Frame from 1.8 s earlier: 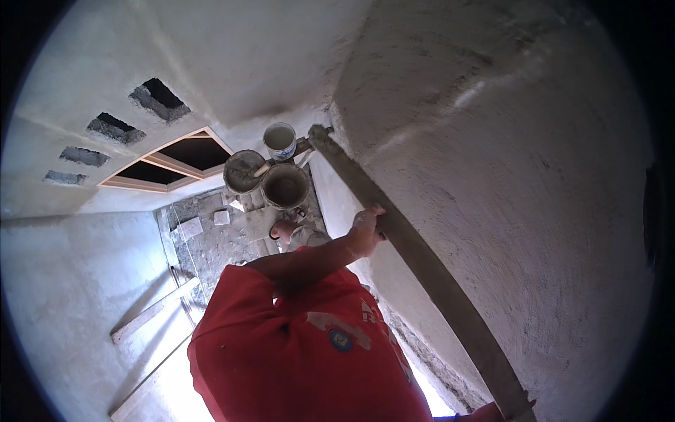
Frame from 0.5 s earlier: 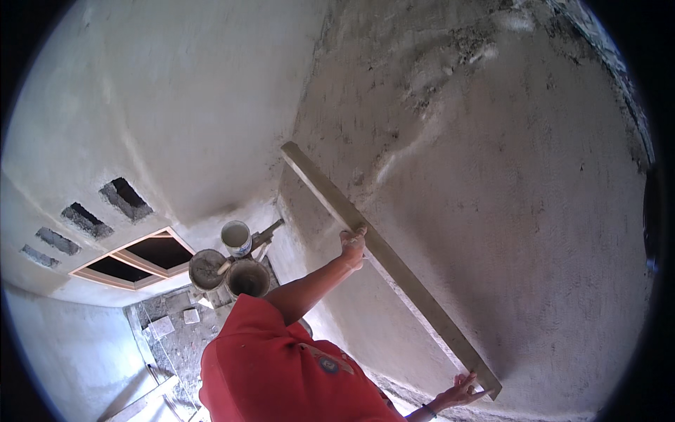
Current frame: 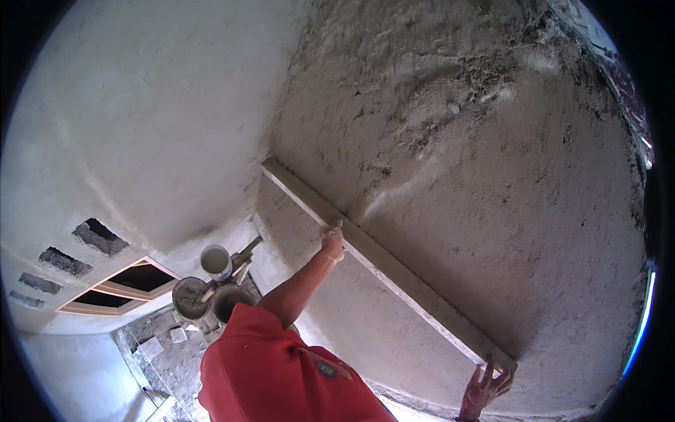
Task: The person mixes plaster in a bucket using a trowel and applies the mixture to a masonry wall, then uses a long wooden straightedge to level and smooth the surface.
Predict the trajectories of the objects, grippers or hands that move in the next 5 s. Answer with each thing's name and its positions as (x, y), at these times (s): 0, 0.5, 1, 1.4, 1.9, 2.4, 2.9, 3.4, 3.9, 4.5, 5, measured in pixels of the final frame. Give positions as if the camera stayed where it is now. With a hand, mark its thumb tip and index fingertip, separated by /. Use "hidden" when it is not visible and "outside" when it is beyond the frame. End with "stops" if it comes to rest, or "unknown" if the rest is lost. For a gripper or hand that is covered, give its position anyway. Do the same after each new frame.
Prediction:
long wooden straightedge: (386, 268) (388, 242) (417, 226) (439, 214) (451, 208) (459, 204) (478, 231) (506, 282) (469, 246) (482, 214) (505, 204)
left hand: (340, 219)/(338, 223) (348, 195)/(342, 195) (377, 177)/(370, 176) (399, 164)/(388, 164) (410, 153)/(404, 156) (418, 150)/(414, 154) (423, 158)/(402, 154) (375, 126)/(375, 119) (366, 133)/(353, 128) (436, 140)/(416, 140) (466, 125)/(438, 125)
right hand: (479, 366)/(495, 356) (492, 359)/(505, 345) (517, 361)/(533, 348) (531, 364)/(546, 349) (537, 364)/(554, 351) (541, 365)/(558, 351) (538, 376)/(557, 362) (544, 369)/(561, 362) (535, 366)/(548, 359) (548, 375)/(562, 369) (549, 379)/(565, 375)

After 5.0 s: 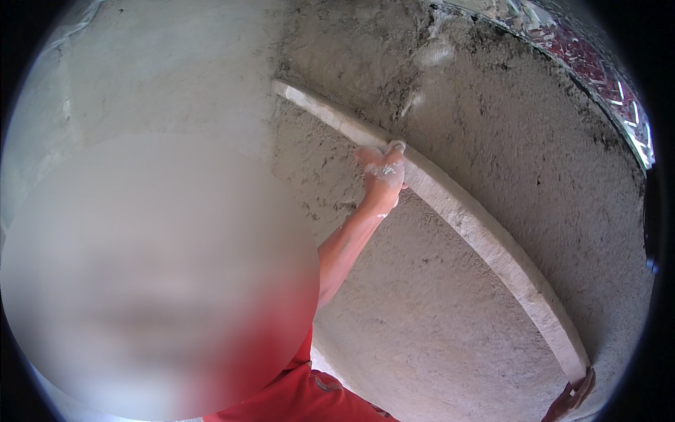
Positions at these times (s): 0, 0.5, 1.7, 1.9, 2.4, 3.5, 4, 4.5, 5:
long wooden straightedge: (454, 203) (481, 202) (434, 316) (404, 356) (320, 379) (379, 316) (410, 258) (429, 219) (461, 187)
left hand: (400, 144)/(381, 153) (424, 129)/(394, 138) (396, 277)/(386, 269) (359, 324)/(355, 316) (283, 347)/(291, 344) (342, 280)/(339, 286) (364, 215)/(363, 219) (385, 175)/(380, 183) (409, 133)/(400, 145)

